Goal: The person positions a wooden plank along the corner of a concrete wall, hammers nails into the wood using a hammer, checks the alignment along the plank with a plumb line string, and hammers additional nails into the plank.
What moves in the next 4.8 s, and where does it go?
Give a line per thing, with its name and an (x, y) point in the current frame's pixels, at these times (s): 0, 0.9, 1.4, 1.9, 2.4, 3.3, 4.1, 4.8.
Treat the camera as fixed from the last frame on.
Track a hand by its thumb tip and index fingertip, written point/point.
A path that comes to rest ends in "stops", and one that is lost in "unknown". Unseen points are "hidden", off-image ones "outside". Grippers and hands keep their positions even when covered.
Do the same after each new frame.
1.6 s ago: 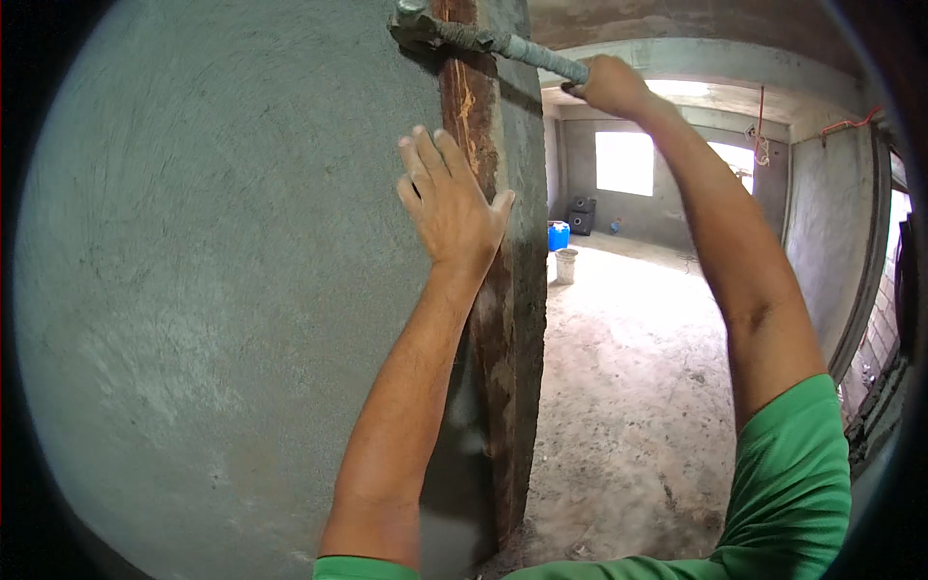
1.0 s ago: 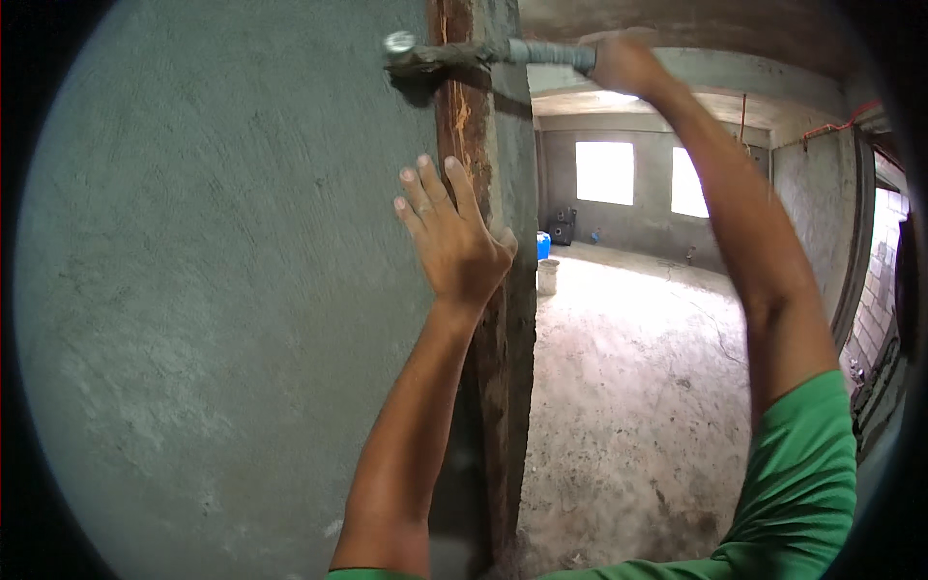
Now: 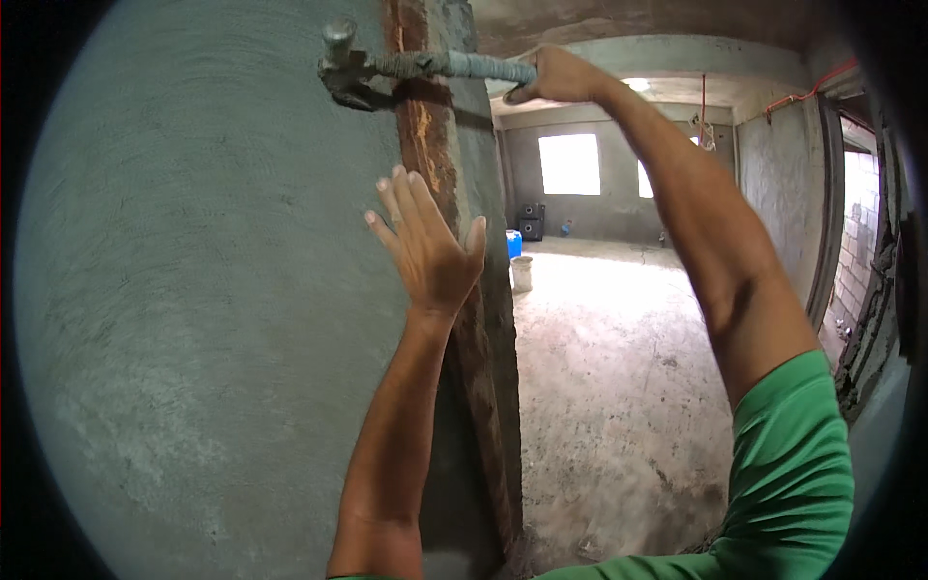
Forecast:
claw hammer with wrapped handle: (428, 65) (542, 143) (570, 115) (561, 96) (464, 71) (559, 121) (564, 190) (593, 441)
long wooden plank: (468, 312) (468, 312) (417, 263) (412, 252) (437, 257) (423, 248) (419, 266) (401, 274)
left hand: (477, 220)/(414, 177) (476, 191)/(500, 199) (474, 200)/(421, 161) (429, 204)/(408, 144) (441, 203)/(414, 144) (448, 205)/(400, 152) (445, 201)/(397, 149) (443, 201)/(373, 158)
right hand: (522, 100)/(528, 84) (660, 112)/(650, 101) (673, 27)/(669, 49) outside/(613, 11) outside (606, 19)/(595, 45) (601, 122)/(594, 132) (585, 436)/(593, 433)

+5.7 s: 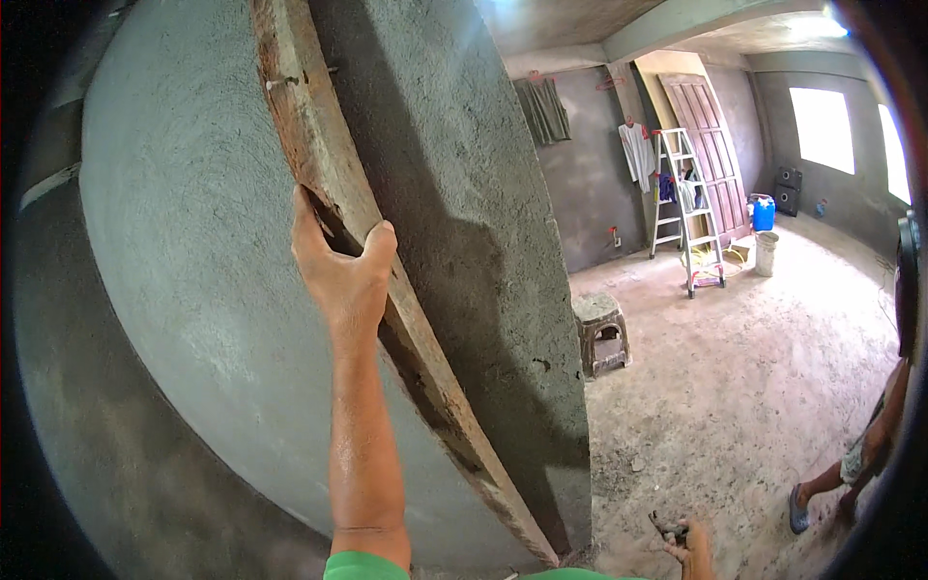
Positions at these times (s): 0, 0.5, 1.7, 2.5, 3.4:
claw hammer with wrapped handle: (670, 532) (698, 492) (693, 291) (742, 258) outside
right hand: (689, 517)/(681, 523) (708, 499)/(703, 499) (677, 361)/(661, 354) (728, 334)/(703, 315) (436, 66)/(497, 54)

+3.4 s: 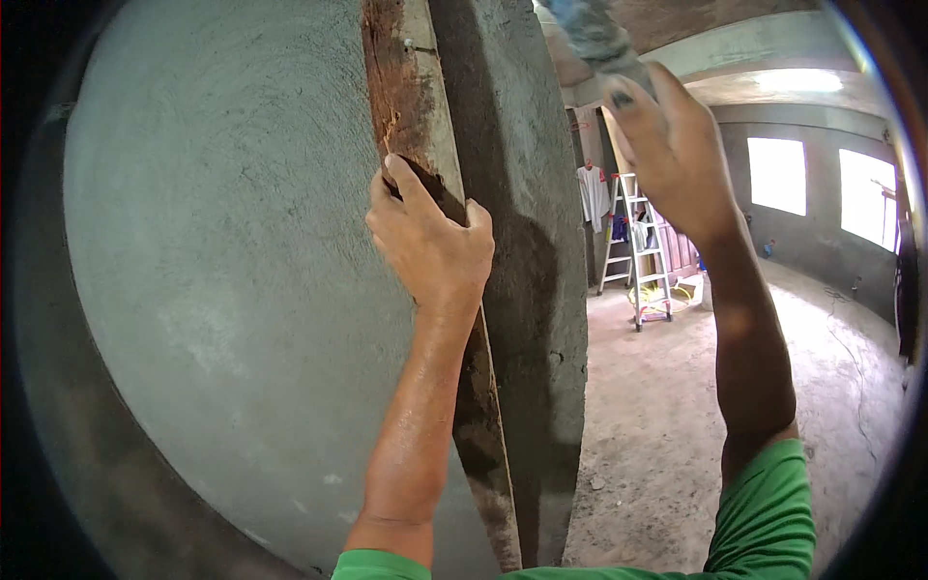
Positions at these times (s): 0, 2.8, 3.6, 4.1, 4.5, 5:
claw hammer with wrapped handle: (609, 51) outside outside (645, 545) (653, 501) (639, 489)
right hand: (604, 95)/(613, 97) outside outside (639, 550)/(638, 564) (653, 516)/(642, 532) (636, 505)/(629, 521)

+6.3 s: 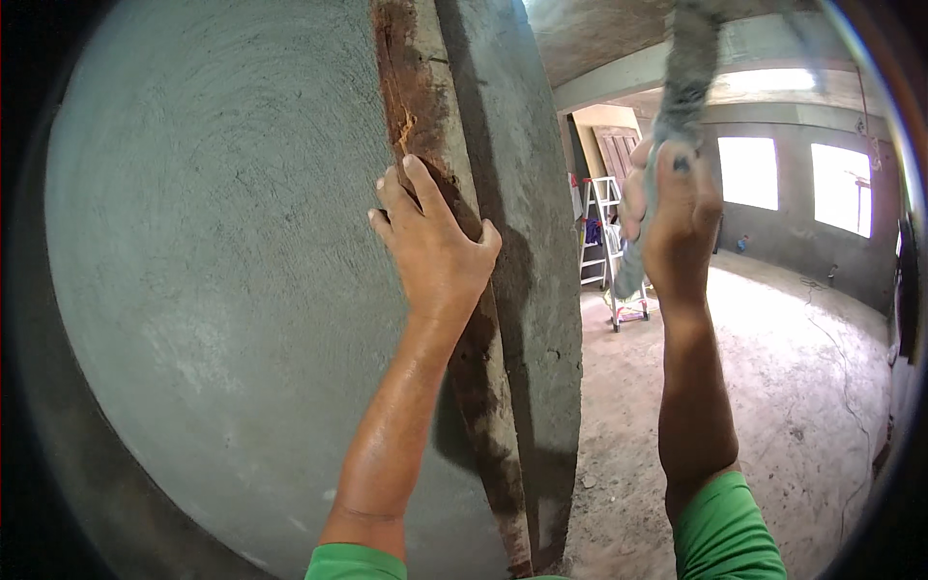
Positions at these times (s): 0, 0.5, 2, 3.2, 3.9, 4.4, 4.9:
claw hammer with wrapped handle: (682, 101) (719, 104) (717, 87) outside outside outside outside
long wooden plank: (471, 283) (471, 297) (468, 275) (555, 567) stops
left hand: (477, 222)/(411, 157) (478, 221)/(409, 161) (470, 220)/(388, 172) unknown
right hand: (643, 143)/(620, 161) (649, 109)/(625, 111) (705, 110)/(649, 119) outside outside outside outside

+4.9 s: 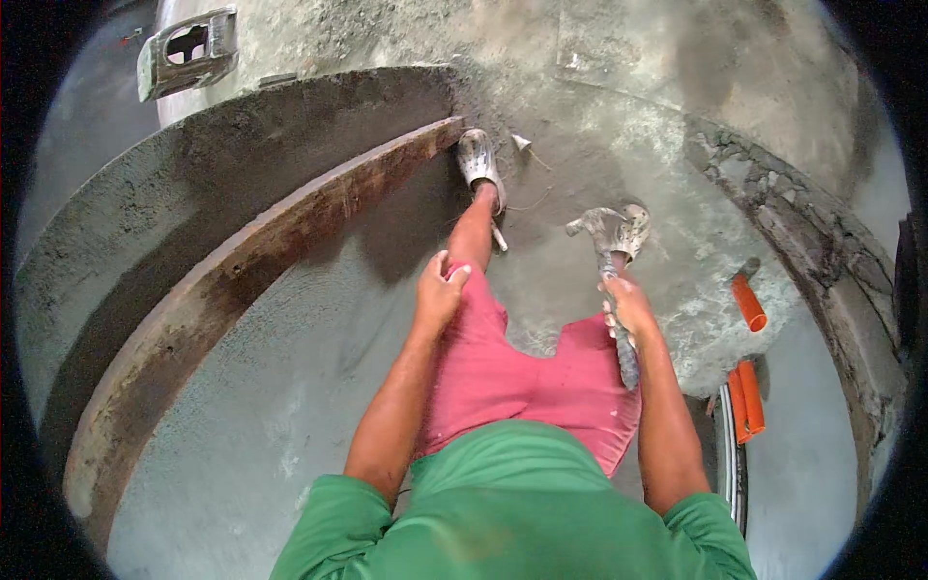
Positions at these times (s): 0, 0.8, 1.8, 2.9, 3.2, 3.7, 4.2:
claw hammer with wrapped handle: (612, 278) (630, 269) (613, 270) (604, 265) (606, 265) (579, 259) (454, 203)
left hand: (466, 272)/(444, 250) (491, 303)/(459, 276) (398, 208)/(378, 217) (383, 178)/(378, 184) (385, 181)/(377, 185) (392, 185)/(380, 201) (392, 184)/(395, 207)
right hand: (607, 280)/(601, 291) (636, 276)/(623, 283) (614, 271)/(604, 283) (606, 270)/(596, 282) (606, 269)/(596, 281) (578, 261)/(570, 276) (451, 201)/(450, 217)

